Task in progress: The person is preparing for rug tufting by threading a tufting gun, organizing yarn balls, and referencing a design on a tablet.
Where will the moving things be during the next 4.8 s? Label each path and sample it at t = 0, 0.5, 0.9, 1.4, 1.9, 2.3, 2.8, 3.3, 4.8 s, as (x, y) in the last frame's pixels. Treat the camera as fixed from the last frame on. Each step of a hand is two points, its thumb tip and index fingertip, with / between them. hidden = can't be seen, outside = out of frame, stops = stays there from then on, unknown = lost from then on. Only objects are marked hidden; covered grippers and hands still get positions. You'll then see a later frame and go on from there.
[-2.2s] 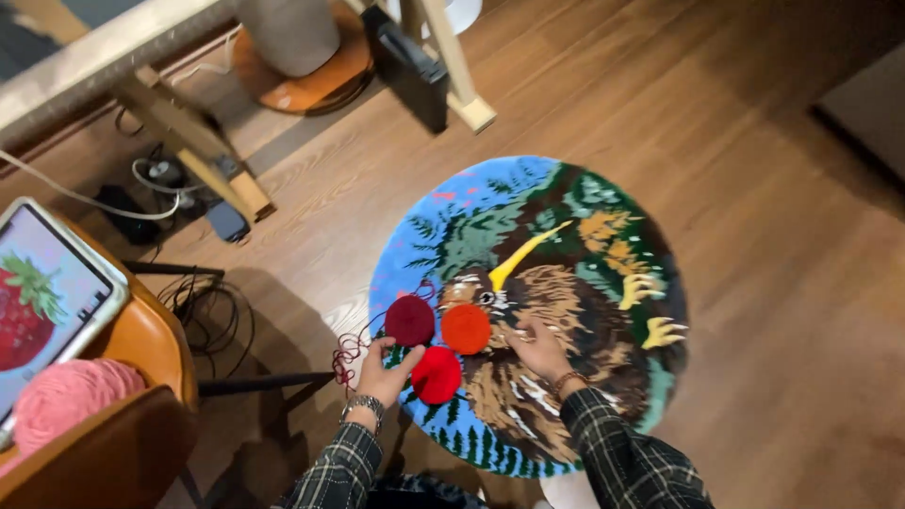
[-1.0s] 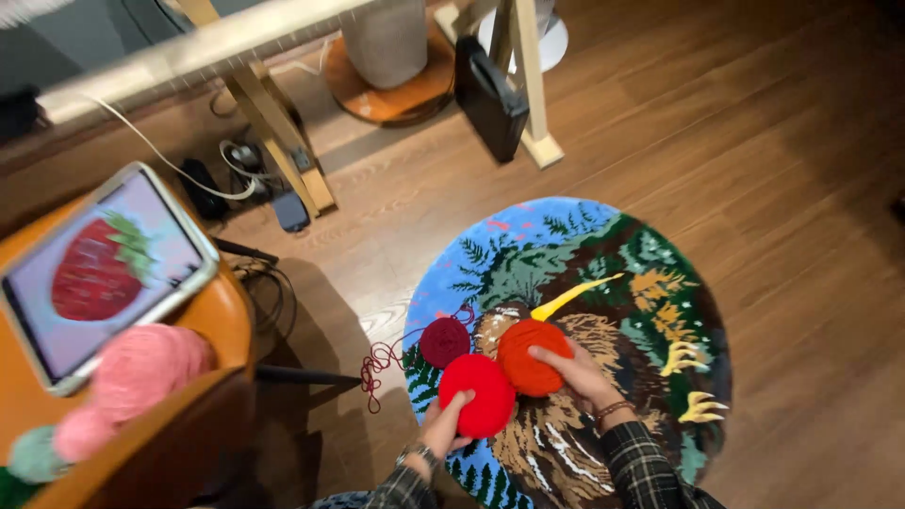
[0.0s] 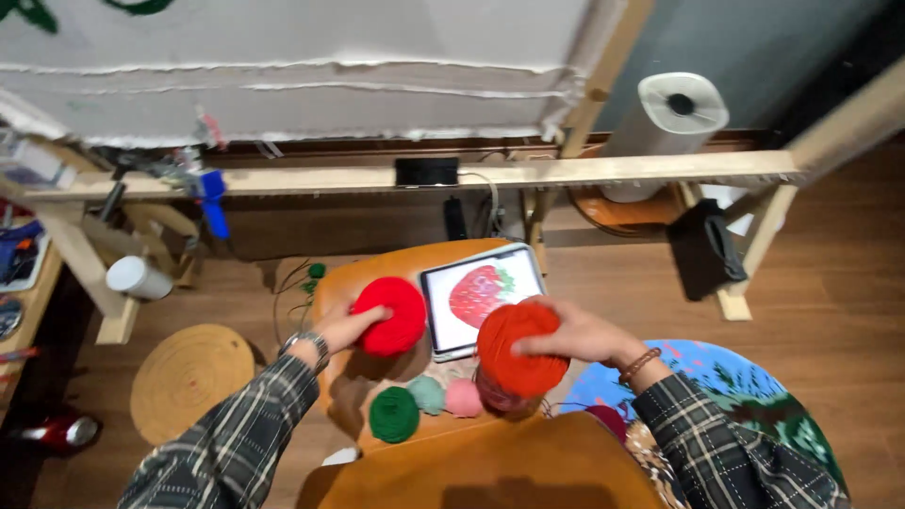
bright red yarn ball: (389, 315) (314, 337) (327, 342) (377, 353) (383, 348) stops
orange yarn ball: (520, 348) (386, 347) (383, 364) (381, 360) (379, 356) stops
burgundy yarn ball: (605, 421) (605, 421) (605, 421) (605, 421) (605, 421) (605, 421) (600, 424) (601, 427) (533, 188)
left hand: (403, 314)/(379, 313) (313, 329)/(305, 346) (326, 336)/(324, 351) (388, 339)/(357, 306) (857, 465)/(802, 419) (754, 503)/(722, 476) (621, 450)/(590, 420) (606, 434)/(586, 414) (466, 160)/(516, 173)
right hand: (507, 353)/(509, 316) (364, 349)/(387, 329) (356, 357)/(392, 346) (533, 305)/(548, 296) (715, 434)/(712, 420) (729, 492)/(725, 488) (624, 439)/(633, 441) (623, 430)/(622, 434) (622, 278)/(624, 278)

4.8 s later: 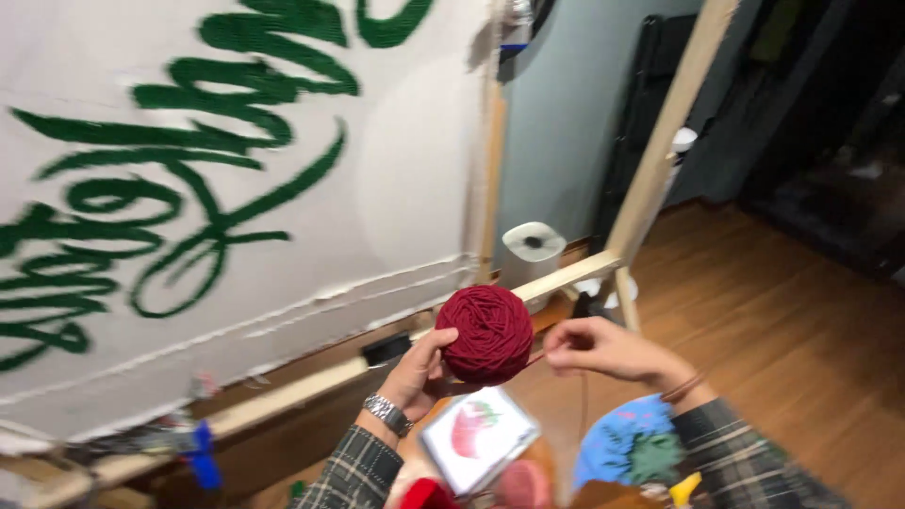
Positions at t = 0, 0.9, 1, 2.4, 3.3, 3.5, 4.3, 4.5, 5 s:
burgundy yarn ball: (484, 334) (467, 318) (470, 321) (313, 454) outside outside (262, 347) (236, 387) (336, 399)
left hand: (457, 334)/(478, 330) (460, 345)/(429, 299) (442, 321)/(440, 302) (279, 384)/(356, 400) (74, 495)/(196, 494) outside (260, 312)/(304, 339) (250, 374)/(301, 375) (339, 428)/(343, 375)
right hand: (549, 360)/(551, 360) (457, 285)/(472, 268) (456, 293)/(468, 273) (381, 494)/outside outside outside (235, 426)/(222, 455) (308, 414)/(314, 412) (365, 416)/(366, 408)

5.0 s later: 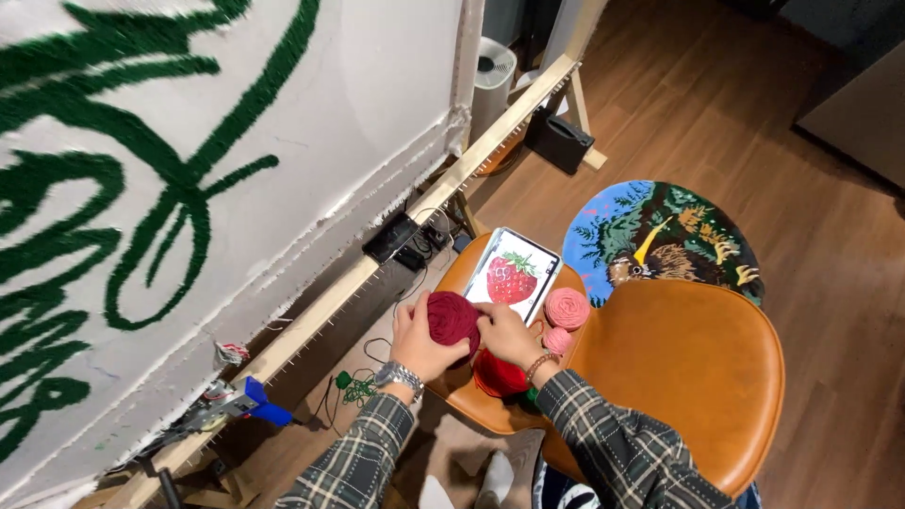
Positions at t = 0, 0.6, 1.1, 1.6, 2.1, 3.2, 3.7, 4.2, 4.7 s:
burgundy yarn ball: (452, 322) (462, 329) (455, 340) (443, 348) hidden hidden hidden hidden hidden
left hand: (473, 346)/(429, 293) (487, 350)/(441, 313) (421, 362)/(397, 357) (293, 489)/(287, 482) outside outside outside outside outside
right hand: (476, 322)/(462, 313) (462, 327)/(472, 327) (460, 324)/(474, 316) (330, 403)/(336, 394) outside outside outside outside outside

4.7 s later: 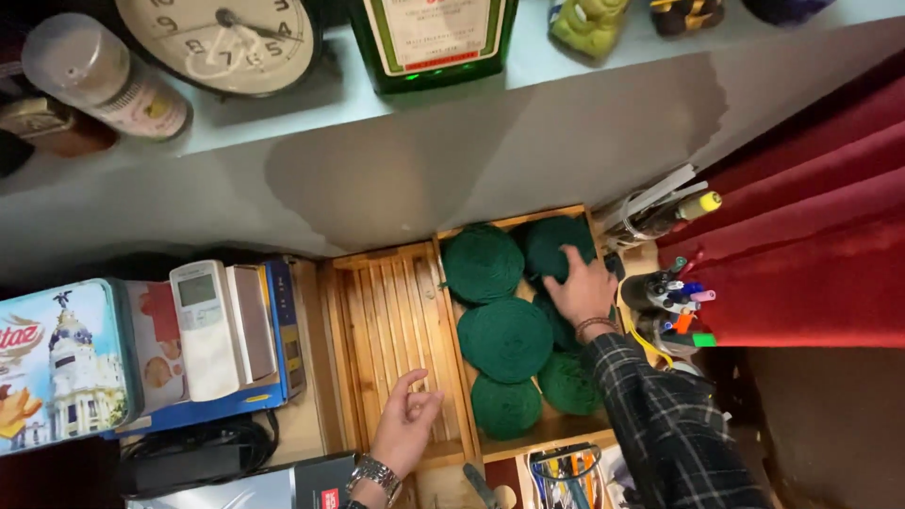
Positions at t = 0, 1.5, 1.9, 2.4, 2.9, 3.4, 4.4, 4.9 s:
dark green yarn ball: (557, 246) (424, 398) (420, 405) (463, 425) outside outside hidden hidden
dark green yarn ball: (557, 320) (569, 257) (555, 250) (555, 250) (555, 250) (555, 250) hidden hidden
left hand: (439, 394)/(429, 375) (423, 392)/(391, 370) (418, 404)/(388, 374) (444, 425)/(438, 393) outside outside unknown
right hand: (545, 278)/(563, 249) (585, 265)/(604, 264) (586, 271)/(608, 267) (528, 436)/(511, 400) outside unknown

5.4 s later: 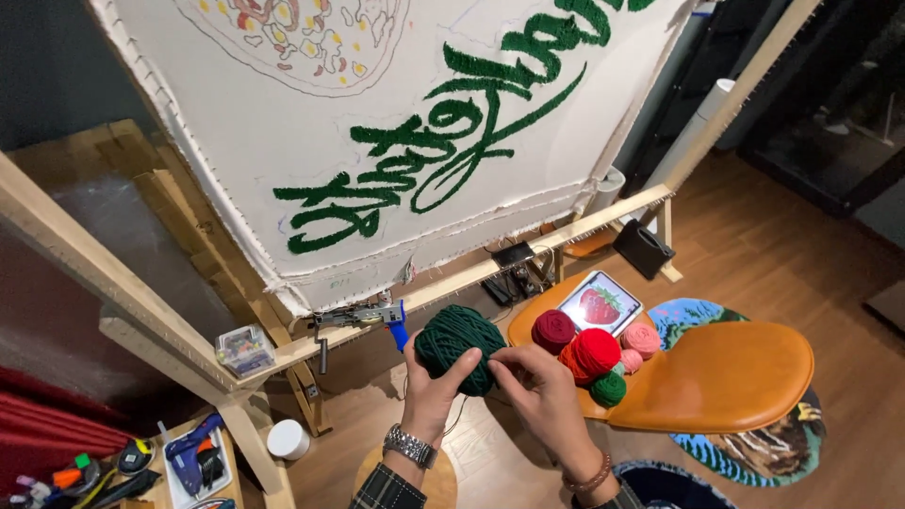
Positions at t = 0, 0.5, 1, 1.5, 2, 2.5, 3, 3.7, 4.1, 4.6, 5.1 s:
dark green yarn ball: (460, 349) (435, 354) (437, 332) (464, 294) (560, 272) (668, 270) (645, 290) (613, 326) (610, 341) stops
left hand: (474, 355)/(432, 329) (411, 356)/(432, 335) (433, 331)/(426, 312) (454, 287)/(466, 272) (537, 264)/(553, 267) (432, 281)/(427, 297) (414, 256)/(418, 265) (418, 234)/(419, 240) (437, 246)/(441, 250) (469, 237)/(472, 237) (487, 177)/(494, 177)
right hand: (491, 366)/(487, 362) (590, 309)/(581, 309) (744, 261)/(739, 263) (673, 340)/(655, 330) (583, 249)/(578, 248) (673, 266)/(682, 262) (647, 282)/(666, 286) (616, 317)/(629, 322) (615, 333)/(625, 343) (617, 327)/(626, 323) (629, 306)/(614, 300)

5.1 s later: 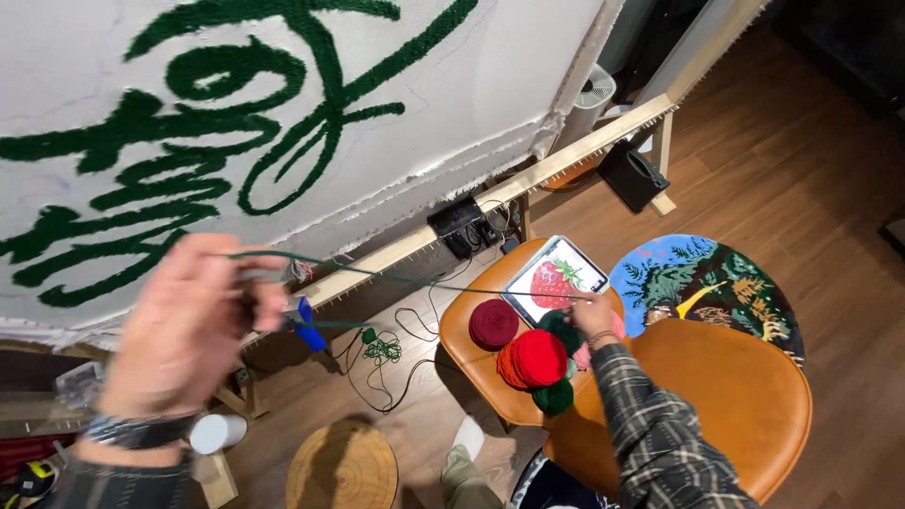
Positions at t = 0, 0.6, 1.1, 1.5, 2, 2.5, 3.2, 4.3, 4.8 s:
dark green yarn ball: (559, 329) (559, 329) (559, 329) (559, 329) (559, 329) (556, 336) (515, 274) (401, 371) (386, 328)
left hand: (223, 268)/(244, 262) outside (63, 433)/(91, 399) (462, 324)/(447, 264) (433, 140)/(447, 164) (329, 140)/(330, 177) (6, 355)/(28, 343) unknown
right hand: (581, 308)/(565, 296) (603, 202)/(586, 215) (532, 134)/(520, 127) (454, 293)/(448, 289) (593, 281)/(591, 286) (558, 337)/(577, 334) (529, 289)/(544, 273) (406, 368)/(413, 353) (389, 323)/(392, 308)

